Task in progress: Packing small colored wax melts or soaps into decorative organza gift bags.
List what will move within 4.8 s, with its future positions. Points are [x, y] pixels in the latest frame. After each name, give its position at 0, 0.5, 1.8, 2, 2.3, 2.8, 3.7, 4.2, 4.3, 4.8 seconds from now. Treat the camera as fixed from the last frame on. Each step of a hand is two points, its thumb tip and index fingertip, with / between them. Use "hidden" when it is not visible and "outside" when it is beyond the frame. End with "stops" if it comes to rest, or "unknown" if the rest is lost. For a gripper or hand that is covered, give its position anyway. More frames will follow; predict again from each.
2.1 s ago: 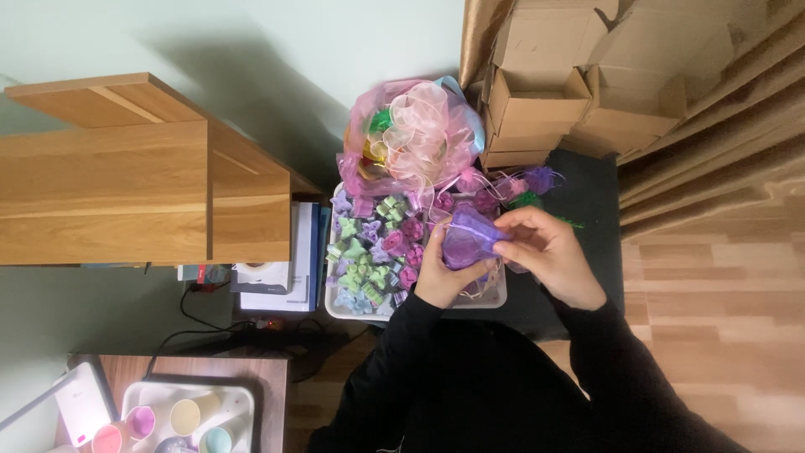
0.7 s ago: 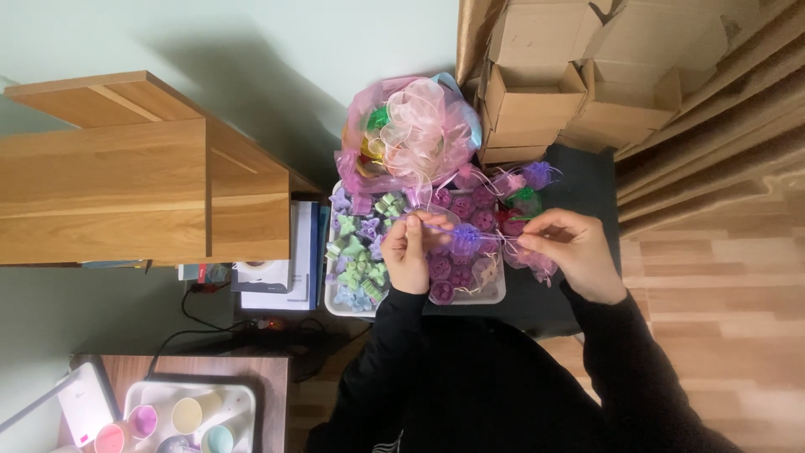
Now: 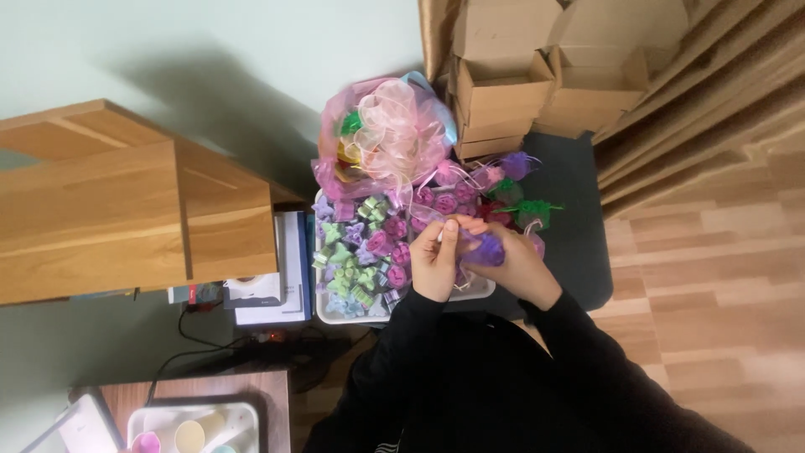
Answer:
purple organza bag: [484, 249] [526, 258] [503, 263] [510, 263] stops
yellow organza bag: hidden hidden hidden hidden hidden hidden [346, 162] [413, 177] [424, 188] [442, 241]
left hand: [452, 224]/[469, 222] [492, 261]/[484, 234] [477, 265]/[472, 245] [459, 254]/[455, 239] [417, 241]/[408, 228] [353, 210]/[341, 179] [352, 198]/[337, 175] [396, 218]/[398, 201] [405, 219]/[411, 210] [448, 266]/[439, 245]
right hand: [466, 268]/[476, 235] [517, 276]/[515, 242] [496, 276]/[498, 246] [479, 260]/[482, 234] [425, 242]/[425, 219] [362, 198]/[352, 183] [370, 181]/[361, 172] [452, 184]/[450, 178] [463, 192]/[461, 184] [444, 267]/[444, 245]

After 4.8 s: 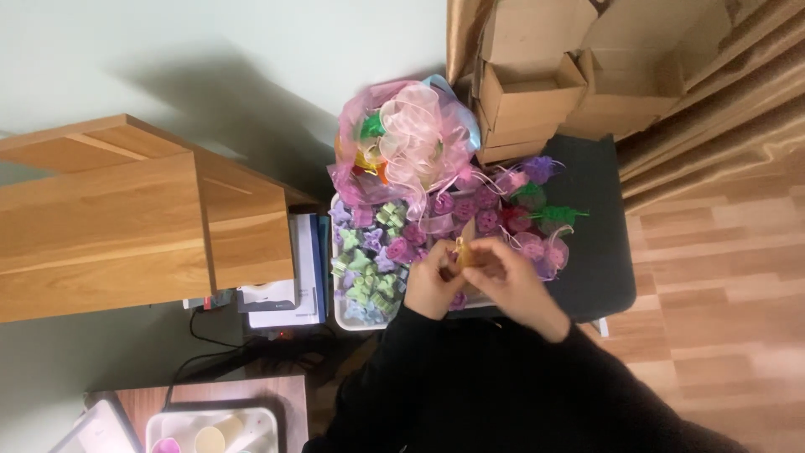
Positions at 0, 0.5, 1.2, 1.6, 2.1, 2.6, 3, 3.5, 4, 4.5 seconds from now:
yellow organza bag: [464, 247] [472, 275] [460, 269] [455, 262] [452, 281] [380, 276] [382, 274] [401, 264] [431, 254] [447, 260]
pink flower-shaped wax melt: [398, 249] [398, 249] [398, 249] [398, 249] [398, 249] [398, 249] [405, 246] [418, 240] [443, 256] [447, 257]
left hand: [469, 272]/[460, 250] [482, 299]/[474, 246] [463, 276]/[450, 252] [470, 284]/[449, 261] [468, 302]/[440, 243] [406, 278]/[354, 249] [405, 277]/[350, 246] [423, 270]/[374, 230] [450, 268]/[411, 220] [471, 261]/[416, 217]
right hand: [467, 274]/[467, 251] [478, 294]/[473, 276] [482, 282]/[473, 280] [474, 277]/[462, 253] [467, 297]/[445, 267] [409, 262]/[402, 237] [397, 261]/[393, 224] [424, 257]/[418, 220] [437, 276]/[440, 234] [473, 248]/[449, 235]

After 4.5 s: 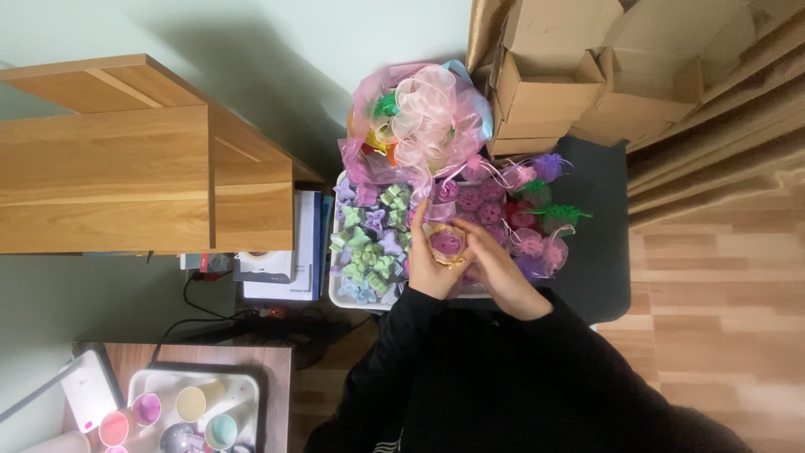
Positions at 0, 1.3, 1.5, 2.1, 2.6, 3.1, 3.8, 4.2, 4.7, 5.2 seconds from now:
yellow organza bag: [448, 245] [473, 224] [489, 215] [501, 214] [496, 220] [495, 232] [470, 234] [483, 232] [513, 238] [582, 207]
pink flower-shaped wax melt: [448, 243] [474, 238] [484, 234] [485, 225] [481, 224] [492, 237] [468, 244] [481, 237] [521, 216] [557, 199]
left hand: [471, 250]/[422, 200] [467, 233]/[430, 195] [490, 254]/[473, 212] [484, 247]/[478, 219] [477, 243]/[477, 227] [476, 233]/[473, 213] [447, 220]/[447, 212] [442, 217]/[443, 210] [500, 223]/[504, 216] [534, 198]/[540, 191]
right hand: [474, 235]/[452, 222] [478, 247]/[471, 219] [485, 233]/[485, 210] [490, 234]/[497, 208] [485, 241]/[496, 211] [473, 263]/[491, 225] [496, 239]/[496, 233] [521, 241]/[524, 234] [497, 259]/[513, 223] [587, 209]/[588, 198]

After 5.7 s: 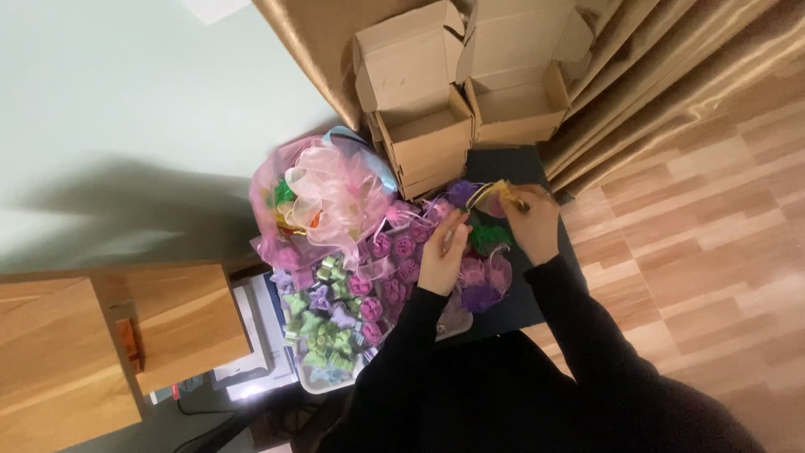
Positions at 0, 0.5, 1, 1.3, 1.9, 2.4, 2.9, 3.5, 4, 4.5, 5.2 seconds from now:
yellow organza bag: [499, 198] [492, 211] [481, 214] [474, 216] stops
green organza bag: [283, 193] [283, 193] [283, 193] [283, 193] [283, 193] [285, 195] [251, 218] [328, 275] [381, 300] [381, 314] [324, 324]
left hand: [461, 229]/[459, 213] [477, 238]/[472, 218] [401, 241]/[396, 226] [340, 257]/[329, 241] [312, 243]/[289, 215] [302, 238]/[264, 212] [249, 252]/[237, 236] [337, 293]/[331, 281] [410, 336]/[359, 271] [401, 318]/[376, 288] [353, 317]/[310, 297]
right hand: [504, 197]/[508, 190] [491, 213]/[501, 204] [439, 213]/[444, 198] [348, 265]/[345, 252] [293, 232]/[290, 203] [304, 214]/[303, 186] [289, 217]/[284, 201] [353, 282]/[336, 276] [411, 297]/[396, 268] [401, 307]/[392, 294] [378, 315]/[362, 295]

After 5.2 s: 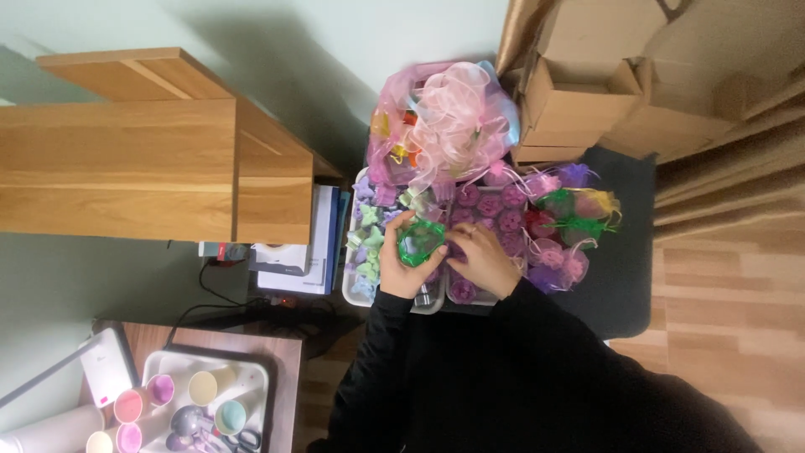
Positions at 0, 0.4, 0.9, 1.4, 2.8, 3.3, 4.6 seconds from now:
green organza bag: [420, 240] [408, 244] [409, 244] [420, 245] [478, 248] [474, 253] [492, 230]
pink flower-shaped wax melt: hidden hidden hidden [466, 231] [473, 241] hidden [492, 241]
left hand: [444, 248]/[412, 212] [432, 253]/[396, 212] [432, 252]/[395, 210] [442, 259]/[411, 215] [504, 254]/[479, 210] [485, 237]/[463, 211] [475, 233]/[469, 224]
right hand: [451, 262]/[445, 236] [447, 256]/[432, 239] [451, 256]/[436, 246] [457, 246]/[450, 218] [460, 278]/[457, 253] [484, 236]/[457, 235] [520, 224]/[497, 209]

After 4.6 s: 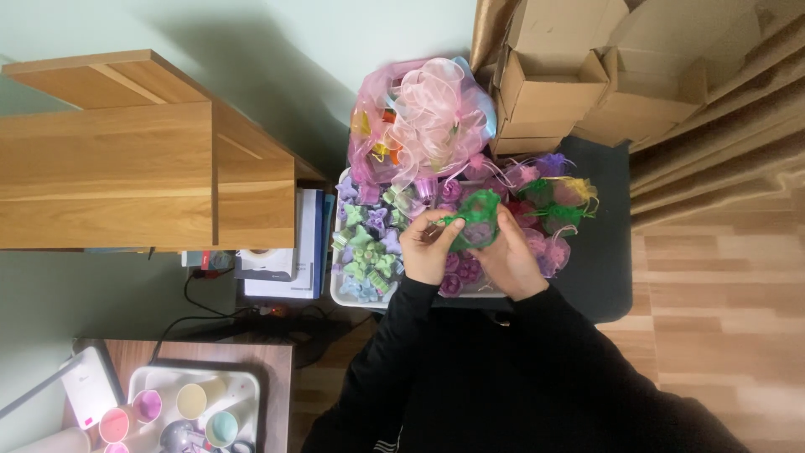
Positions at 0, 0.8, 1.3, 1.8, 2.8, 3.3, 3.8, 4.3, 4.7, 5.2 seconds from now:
green organza bag: [475, 220] [479, 226] [483, 227] [473, 233] [519, 214] [610, 215] [585, 230] [562, 213] stops
left hand: [460, 224]/[453, 216] [444, 220]/[445, 215] [448, 221]/[448, 216] [468, 223]/[469, 215] [506, 250]/[503, 229] [515, 242]/[511, 217] [511, 238]/[509, 218] [454, 212]/[448, 195] [396, 191]/[391, 174] [381, 174]/[363, 149]
right hand: [503, 213]/[480, 199] [532, 198]/[511, 202] [547, 194]/[531, 205] [462, 266]/[471, 203] [507, 229]/[514, 204] [580, 223]/[612, 209] [567, 243]/[590, 222] [537, 208]/[559, 171] [411, 192]/[411, 169] [381, 172]/[379, 157]

